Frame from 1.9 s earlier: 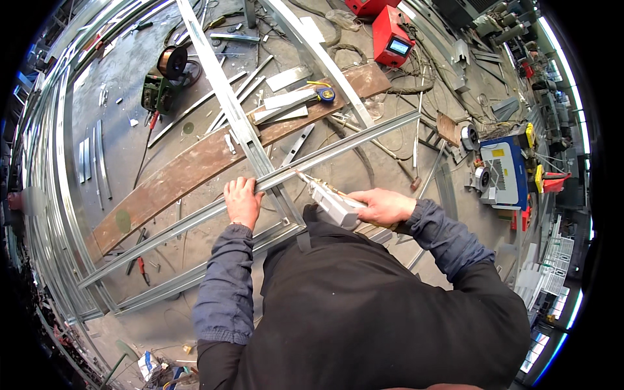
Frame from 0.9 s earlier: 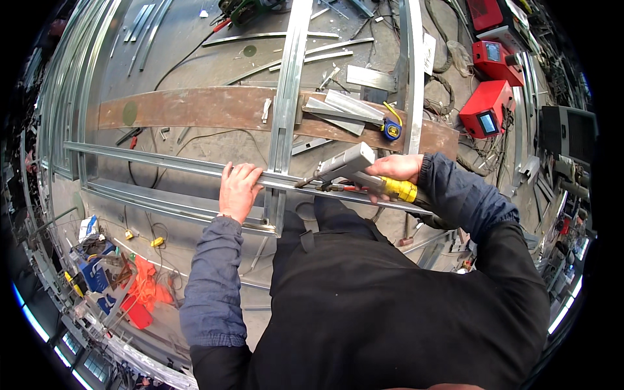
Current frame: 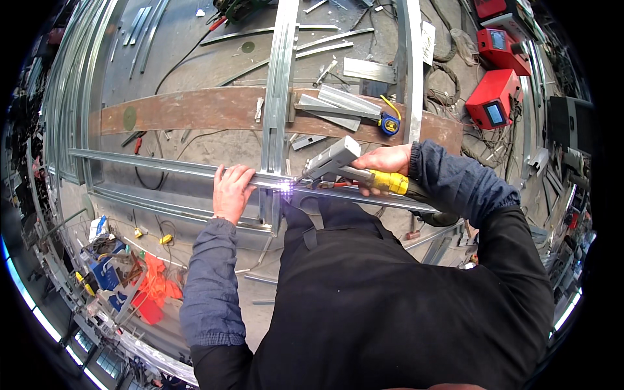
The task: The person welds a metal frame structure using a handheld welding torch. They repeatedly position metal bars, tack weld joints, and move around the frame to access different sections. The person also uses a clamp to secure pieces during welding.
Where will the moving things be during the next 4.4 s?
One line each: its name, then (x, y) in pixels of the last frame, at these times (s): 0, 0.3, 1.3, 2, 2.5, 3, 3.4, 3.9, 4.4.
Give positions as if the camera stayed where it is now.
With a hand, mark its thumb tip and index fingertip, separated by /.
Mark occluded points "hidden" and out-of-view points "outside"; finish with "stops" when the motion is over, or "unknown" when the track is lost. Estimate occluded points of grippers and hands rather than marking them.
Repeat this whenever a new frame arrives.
handheld welding torch with yellow-taped grip: (346, 168) (348, 170) (357, 181) (405, 255) (480, 297) (429, 256) (424, 242) (425, 238) (425, 237)
long galvanized metal channel bar: (256, 179) (256, 181) (256, 176) (284, 175) (296, 177) stops
left hand: (253, 188)/(253, 171) (252, 188)/(253, 171) (251, 186)/(250, 169) (304, 195)/(313, 175) (369, 195)/(381, 172) (383, 268)/(384, 253) (374, 263)/(379, 241) (377, 257)/(381, 239) (378, 257)/(381, 240)
right hand: (350, 162)/(348, 185) (353, 163)/(350, 186) (362, 180)/(359, 196) (401, 263)/(402, 245) (475, 307)/(482, 281) (429, 266)/(428, 243) (424, 251)/(419, 230) (426, 246)/(421, 226) (426, 244)/(421, 224)

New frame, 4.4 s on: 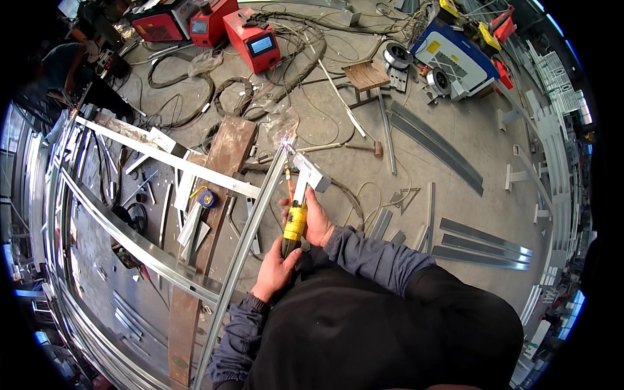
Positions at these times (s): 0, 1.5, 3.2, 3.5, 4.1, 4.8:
handheld welding torch with yellow-taped grip: (301, 187) (299, 191) (228, 143) (235, 168) (239, 166) (240, 165)
left hand: (299, 250)/(289, 239) (300, 254)/(289, 241) (214, 234)/(204, 188) (209, 240)/(213, 202) (213, 234)/(218, 200) (214, 234)/(219, 201)
right hand: (311, 187)/(290, 190) (308, 190)/(290, 195) (219, 150)/(220, 150) (223, 173)/(230, 178) (228, 172)/(236, 182) (229, 171)/(236, 181)

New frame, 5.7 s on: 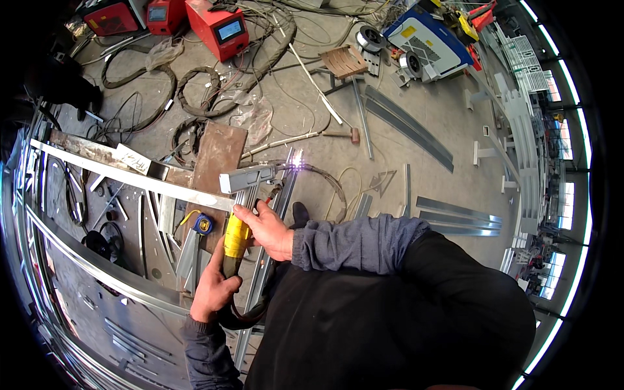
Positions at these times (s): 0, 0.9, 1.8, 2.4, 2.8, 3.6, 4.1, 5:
handheld welding torch with yellow-taped grip: (246, 195) (244, 206) (415, 124) (427, 136) (414, 150) (380, 147) (322, 222) (311, 220)
long galvanized metal channel bar: (253, 297) (253, 297) (247, 326) (237, 331) (239, 321) (254, 308) (259, 331) (259, 331)
left hand: (236, 280)/(227, 238) (246, 294)/(228, 249) (293, 269)/(280, 260) (259, 251)/(253, 244) (263, 250)/(248, 239) (301, 231)/(271, 215) (333, 286)/(315, 283) (323, 281)/(305, 280)
right hand: (237, 205)/(240, 209) (235, 221)/(240, 213) (407, 131)/(392, 104) (422, 144)/(405, 116) (416, 161)/(378, 136) (394, 164)/(351, 141) (337, 224)/(309, 221) (319, 221)/(296, 226)

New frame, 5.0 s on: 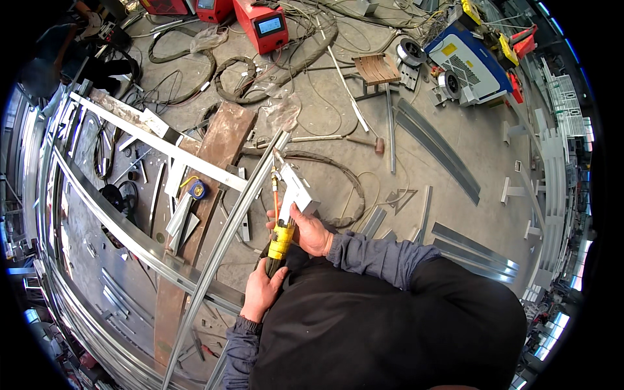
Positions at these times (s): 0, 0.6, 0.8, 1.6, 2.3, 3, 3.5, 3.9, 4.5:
handheld welding torch with yellow-taped grip: (290, 203) (288, 202) (288, 203) (286, 206) (237, 191) (226, 177) stops
left hand: (287, 268)/(272, 264) (287, 267)/(273, 264) (286, 268)/(273, 265) (284, 272)/(271, 267) (244, 282)/(217, 245) (202, 255)/(204, 223) (203, 251)/(204, 217) (203, 252)/(205, 222) (202, 254)/(204, 223)
right hand: (294, 204)/(274, 206) (293, 204)/(274, 205) (292, 205)/(274, 206) (291, 209)/(272, 211) (229, 207)/(227, 190) (212, 181)/(217, 190) (214, 174)/(216, 191) (214, 174)/(217, 192) (211, 178)/(215, 195)

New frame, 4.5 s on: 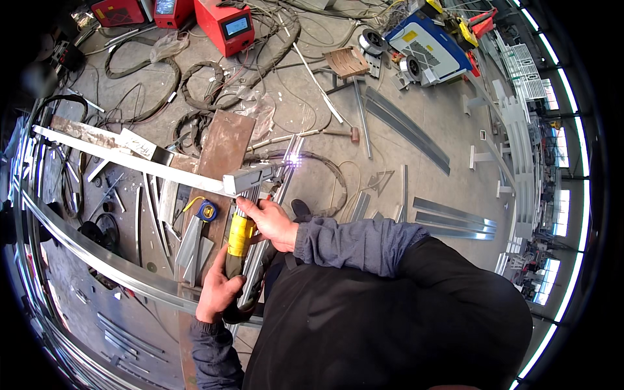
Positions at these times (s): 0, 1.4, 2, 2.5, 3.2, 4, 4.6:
handheld welding torch with yellow-taped grip: (248, 193) (257, 288) (306, 305) (290, 310) (284, 303) stops
left hand: (243, 280)/(231, 246) (301, 331)/(300, 322) (342, 341)/(331, 343) (318, 352)/(304, 350) (310, 345)/(297, 345) stops
right hand: (240, 197)/(240, 214) (270, 304)/(260, 289) (310, 320)/(299, 318) (291, 321)/(282, 320) (285, 314)/(277, 313) stops

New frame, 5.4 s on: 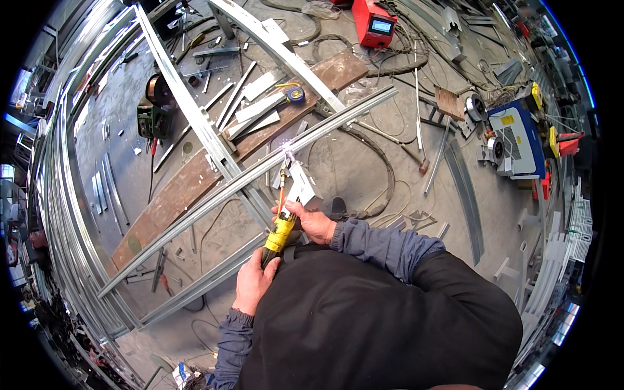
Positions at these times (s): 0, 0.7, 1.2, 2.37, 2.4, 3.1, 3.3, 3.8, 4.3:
handheld welding torch with yellow-taped grip: (294, 192) (220, 168) (234, 152) (236, 150) (236, 150) (232, 152) (232, 154) (232, 155) (211, 181)
left hand: (279, 260)/(266, 254) (190, 244)/(198, 228) (193, 226)/(199, 201) (193, 213)/(202, 196) (193, 213)/(201, 196) (190, 216)/(199, 200) (190, 217)/(198, 202) (190, 220)/(198, 202) (192, 262)/(191, 238)
right hand: (287, 202)/(277, 205) (208, 189)/(220, 166) (219, 156)/(223, 164) (222, 152)/(227, 163) (222, 152)/(227, 163) (218, 154)/(224, 167) (218, 156)/(225, 165) (217, 157)/(223, 167) (198, 195)/(206, 183)

